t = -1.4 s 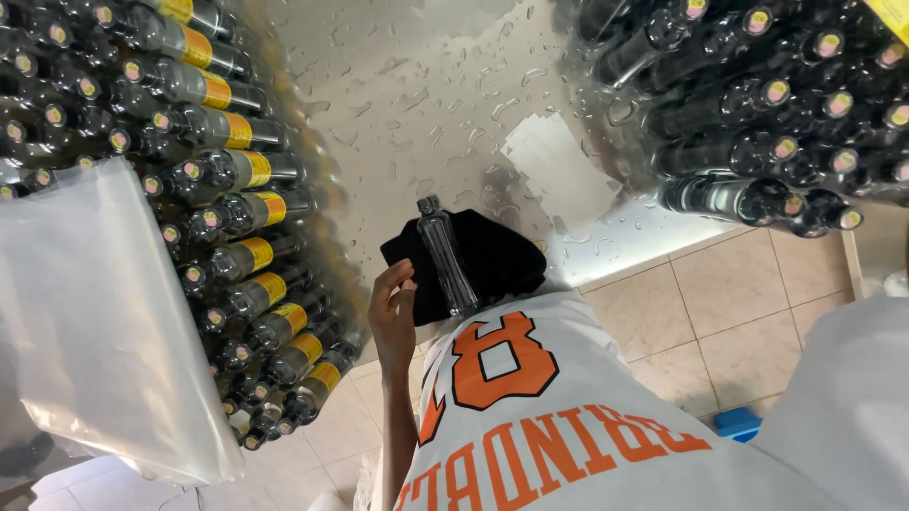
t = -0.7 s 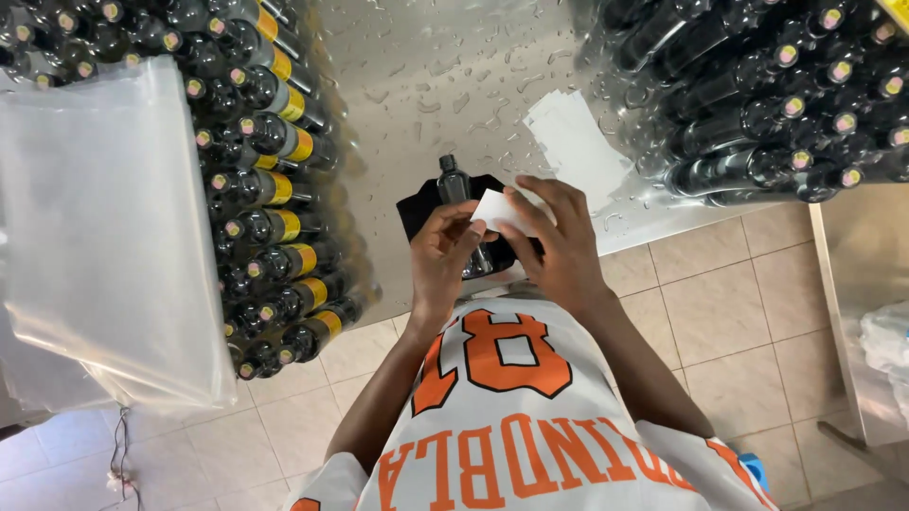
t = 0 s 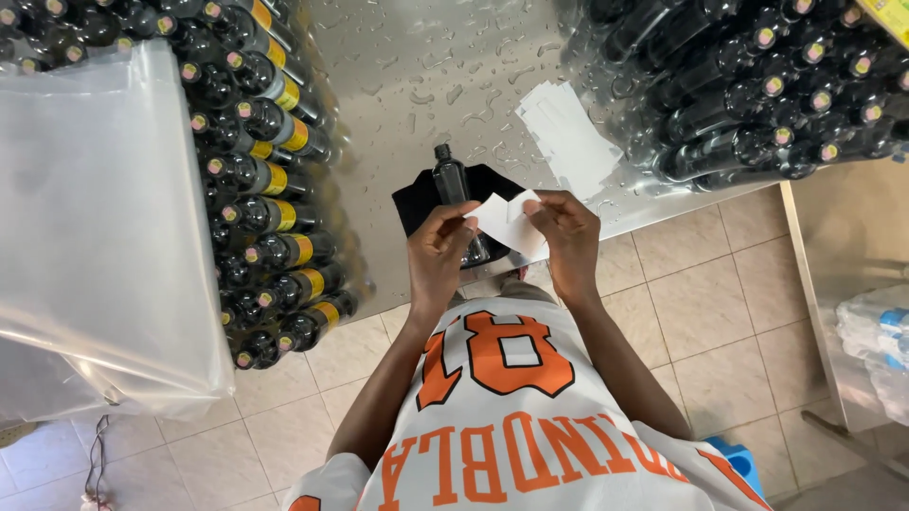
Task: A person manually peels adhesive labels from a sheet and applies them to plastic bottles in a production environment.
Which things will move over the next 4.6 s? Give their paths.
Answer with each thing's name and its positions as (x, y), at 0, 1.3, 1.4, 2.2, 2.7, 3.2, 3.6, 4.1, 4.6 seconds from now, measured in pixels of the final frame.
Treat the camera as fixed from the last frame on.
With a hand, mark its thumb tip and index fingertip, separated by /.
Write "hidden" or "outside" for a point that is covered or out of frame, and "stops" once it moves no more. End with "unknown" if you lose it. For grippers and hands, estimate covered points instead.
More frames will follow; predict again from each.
yellow adhesive label: (511, 223) (618, 187) (627, 186) (690, 193) (512, 213) (381, 231) (379, 219) (426, 205) (460, 211)
white label backing paper: (508, 223) (583, 212) (586, 201) (564, 132) stops
left hand: (472, 220)/(474, 205) (586, 178)/(603, 169) (595, 170)/(610, 168) (573, 132)/(534, 96) (495, 242)/(481, 221) (362, 252)/(358, 247) (363, 239)/(362, 237) (413, 221)/(407, 219) (438, 219)/(437, 223)
right hand: (529, 205)/(526, 203) (590, 196)/(584, 184) (610, 191)/(603, 179) (708, 206)/(703, 195) (486, 236)/(482, 218) (435, 241)/(462, 189) (449, 236)/(468, 192) (447, 241)/(466, 202) (473, 203)/(479, 205)

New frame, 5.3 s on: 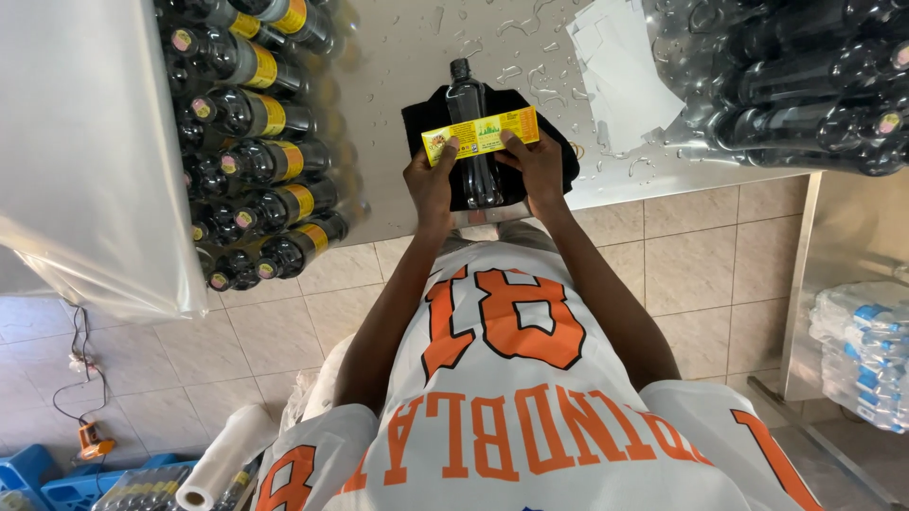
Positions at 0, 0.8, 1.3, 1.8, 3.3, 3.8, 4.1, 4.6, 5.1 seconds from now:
clear plastic bottle with black cap: (472, 133) (472, 133) (472, 133) (489, 119) (465, 130) (469, 120) (470, 120) (475, 124) (448, 144)
left hand: (460, 140)/(456, 149) (459, 138)/(455, 149) (459, 138)/(452, 147) (471, 129)/(467, 129) (474, 162)/(438, 102) (491, 155)/(446, 102) (487, 137)/(445, 86) (508, 151)/(463, 102) (459, 133)/(419, 90)
right hand: (499, 130)/(503, 130) (498, 130)/(502, 130) (490, 132)/(497, 136) (468, 191)/(476, 156) (476, 206)/(485, 154) (478, 200)/(512, 141) (484, 190)/(526, 137) (498, 178)/(536, 141) (477, 182)/(508, 151)

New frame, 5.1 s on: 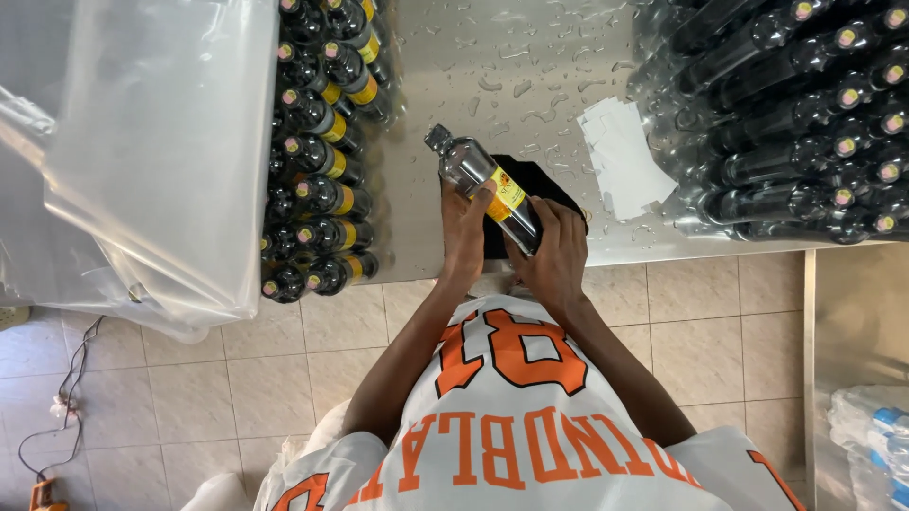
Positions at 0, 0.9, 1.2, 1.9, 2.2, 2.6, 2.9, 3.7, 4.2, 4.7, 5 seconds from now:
clear plastic bottle with black cap: (486, 190) (374, 137) (359, 123) stops
clear plastic bottle with black cap: hidden hidden hidden (712, 55) (636, 115) (496, 199) stops
yellow adhesive label: (498, 196) (383, 152) (371, 130) stops
yellow adhesive label: hidden hidden hidden hidden hidden hidden hidden hidden hidden (627, 172) (589, 193)
white label backing paper: hidden hidden hidden hidden hidden hidden hidden hidden hidden (623, 172) (583, 191)
left hand: (496, 183)/(463, 152) (422, 232)/(362, 197) (436, 237)/(385, 203) (399, 147)/(368, 137) (400, 158)/(369, 148) (450, 217)/(434, 194) (468, 233)/(461, 211) (468, 223)/(464, 202) (477, 211)/(472, 190) (593, 168)/(585, 129) (566, 185)/(561, 165)
right hand: (506, 226)/(534, 199) (373, 163)/(379, 127) (383, 150)/(389, 95) (689, 62)/(750, 26) (631, 108)/(696, 81) (481, 174)/(504, 151) (478, 175)/(501, 151) (846, 133)/(846, 114) outside (647, 183)/(653, 158) (585, 200)/(601, 170)

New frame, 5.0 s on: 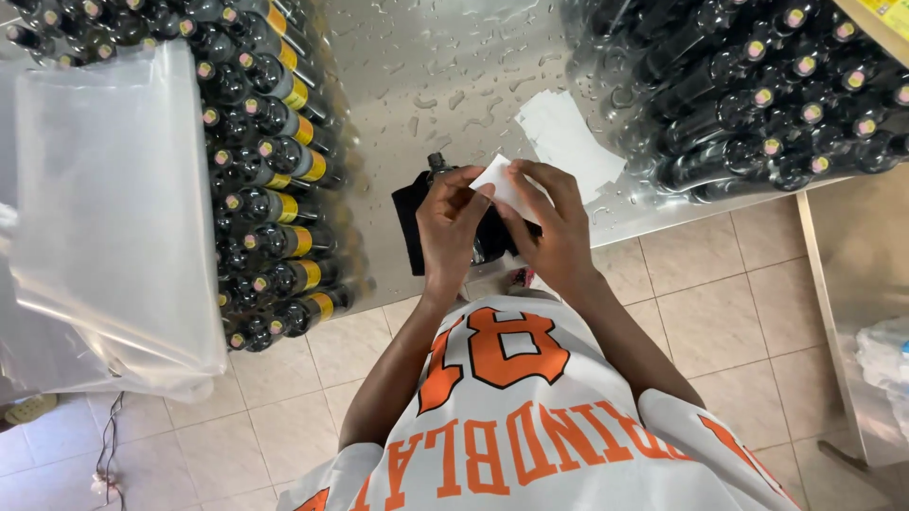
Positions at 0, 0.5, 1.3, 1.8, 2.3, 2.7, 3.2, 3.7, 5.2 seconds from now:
yellow adhesive label: (508, 190) (497, 223) (518, 209) (551, 213) (615, 212) (647, 179) (678, 213) (513, 206) (443, 223)
white label backing paper: (506, 189) (494, 223) (516, 209) (543, 220) (605, 207) (566, 160) (572, 146) stops
left hand: (488, 186)/(480, 167) (470, 206)/(470, 192) (478, 209)/(477, 188) (539, 208)/(554, 189) (604, 177)/(614, 174) (542, 138)/(539, 138) (555, 127)/(520, 108) (504, 234)/(494, 207) (427, 226)/(426, 229)
right hand: (505, 197)/(510, 167) (509, 200)/(510, 194) (542, 200)/(541, 196) (537, 218)/(536, 206) (610, 197)/(608, 186) (673, 201)/(671, 192) (688, 228)/(686, 221) (511, 221)/(506, 202) (462, 212)/(467, 213)

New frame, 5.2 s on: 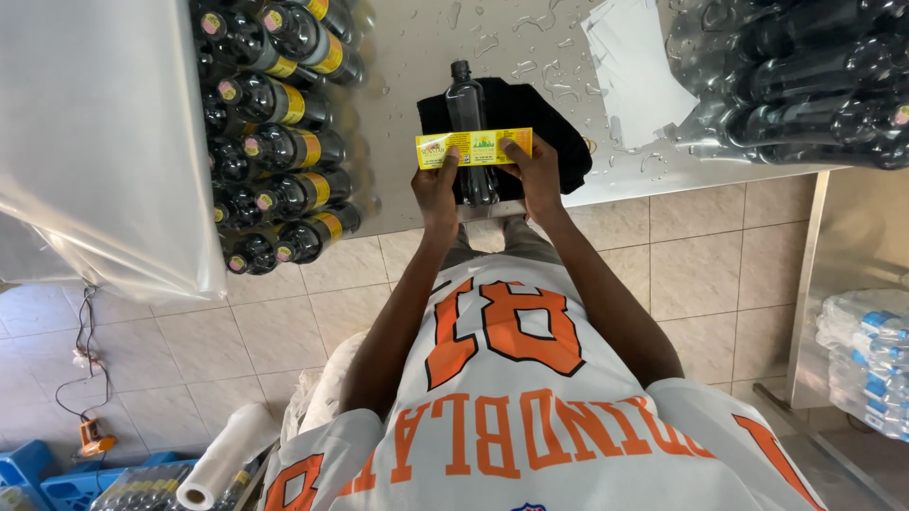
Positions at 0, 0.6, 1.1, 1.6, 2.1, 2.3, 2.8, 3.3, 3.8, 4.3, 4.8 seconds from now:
clear plastic bottle with black cap: (472, 133) (472, 133) (472, 133) (472, 133) (472, 133) (472, 133) (472, 133) (543, 109) (522, 112) (517, 141) (527, 129)
yellow adhesive label: (474, 148) (498, 142) (495, 131) (496, 127) (495, 125) (495, 127) (482, 127) (538, 133) (537, 146) (534, 158) (540, 144)
left hand: (458, 150)/(454, 153) (483, 146)/(478, 151) (478, 139)/(473, 146) (479, 139)/(474, 142) (479, 137)/(474, 142) (480, 137)/(476, 143) (473, 127)/(470, 137) (504, 137)/(482, 116) (486, 121)/(502, 95) (479, 106)/(515, 80) (526, 138)/(504, 85)
right hand: (498, 138)/(501, 140) (520, 132)/(523, 134) (521, 116)/(521, 120) (523, 112)/(522, 115) (523, 112)/(522, 114) (522, 113)/(521, 117) (522, 145)/(524, 114) (498, 175)/(513, 137) (489, 182)/(510, 164) (511, 199)/(505, 187) (528, 178)/(528, 149)

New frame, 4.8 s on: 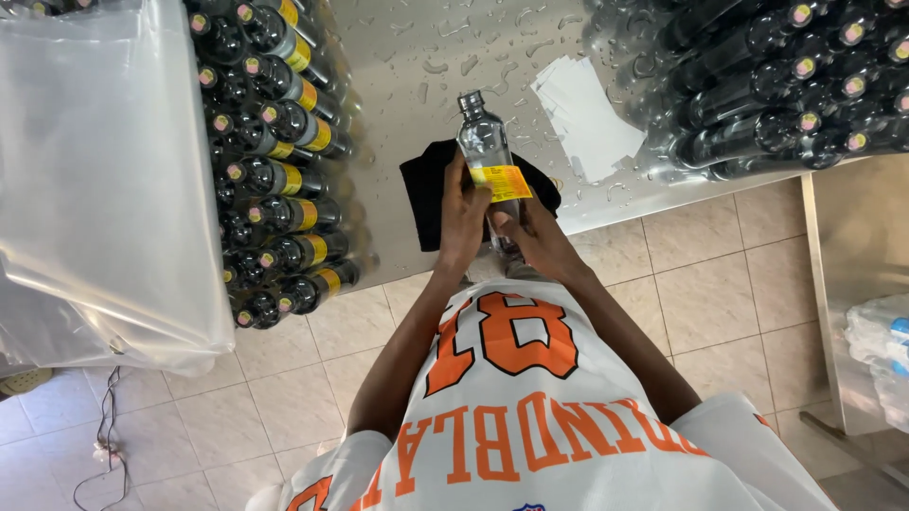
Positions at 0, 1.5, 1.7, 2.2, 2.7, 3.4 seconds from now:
clear plastic bottle with black cap: (491, 173) (491, 166) (475, 168) (386, 191) (306, 167) (312, 167)
yellow adhesive label: (500, 183) (503, 177) (486, 178) (396, 201) (327, 172) (328, 171)
left hand: (491, 181)/(468, 141) (506, 172)/(478, 136) (501, 181)/(468, 145) (410, 227)/(349, 192) (385, 243)/(352, 219) (517, 257)/(519, 169)
right hand: (498, 214)/(495, 190) (495, 213)/(524, 177) (488, 210)/(513, 177) (387, 210)/(390, 171) (327, 189)/(323, 148) (539, 131)/(486, 108)

